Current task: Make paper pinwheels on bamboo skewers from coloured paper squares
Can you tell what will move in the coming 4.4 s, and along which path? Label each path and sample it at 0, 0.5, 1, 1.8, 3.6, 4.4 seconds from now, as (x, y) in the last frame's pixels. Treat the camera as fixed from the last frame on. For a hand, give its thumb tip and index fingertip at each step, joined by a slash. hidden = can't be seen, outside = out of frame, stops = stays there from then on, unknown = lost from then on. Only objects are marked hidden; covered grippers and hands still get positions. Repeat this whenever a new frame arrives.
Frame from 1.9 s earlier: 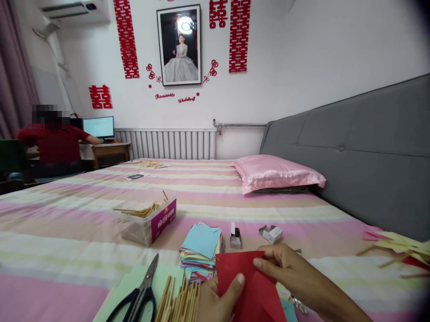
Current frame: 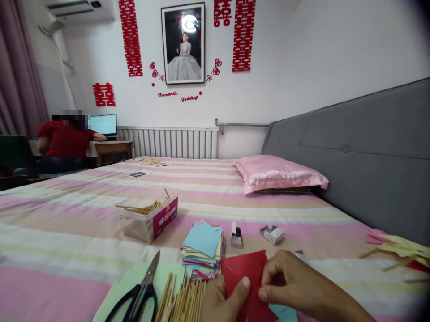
red paper square: (249, 286) (249, 286) (239, 276) (242, 277) (217, 266) (223, 263)
left hand: (254, 278)/(260, 290) (255, 284)/(256, 281) (238, 268)/(241, 265) (239, 271)/(237, 272) unknown
right hand: (265, 296)/(266, 306) (264, 296)/(263, 296) (254, 271)/(243, 227) (249, 260)/(243, 233) (228, 272)/(228, 280) (233, 261)/(241, 273)

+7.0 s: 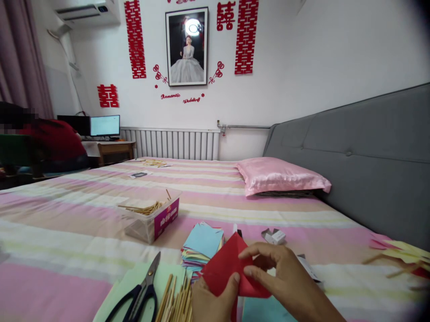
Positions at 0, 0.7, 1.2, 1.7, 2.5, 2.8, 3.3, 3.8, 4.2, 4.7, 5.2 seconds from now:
red paper square: (236, 272) (249, 275) (257, 302) (251, 293) (217, 272) (217, 268) (221, 265) (225, 265) (222, 264) (235, 268) (251, 291)
left hand: (236, 269)/(234, 269) (227, 262)/(233, 265) (267, 306)/(266, 315) unknown
right hand: (250, 268)/(239, 258) (257, 270)/(250, 234) (275, 318)/(244, 252) (260, 285)/(247, 237) (240, 302)/(220, 292) (231, 287)/(225, 288) (227, 269)/(232, 278) (229, 267)/(236, 278) (231, 264)/(244, 255) (238, 263)/(242, 233) (259, 297)/(243, 248)

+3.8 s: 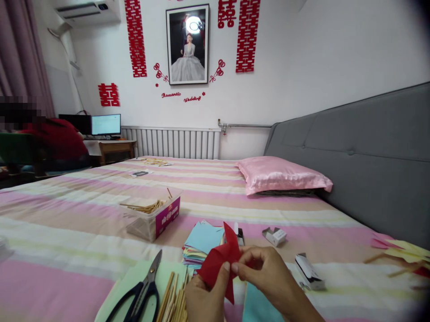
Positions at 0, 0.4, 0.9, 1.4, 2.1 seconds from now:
red paper square: (226, 263) (224, 261) (236, 265) (252, 289) (246, 283)
left hand: (229, 261)/(229, 262) (224, 257)/(225, 257) (234, 265)/(235, 262) (250, 286)/(250, 293) (249, 281)/(241, 289)
right hand: (230, 265)/(237, 275) (232, 262)/(245, 253) (239, 261)/(243, 231) (261, 295)/(244, 247) (252, 283)/(243, 240)

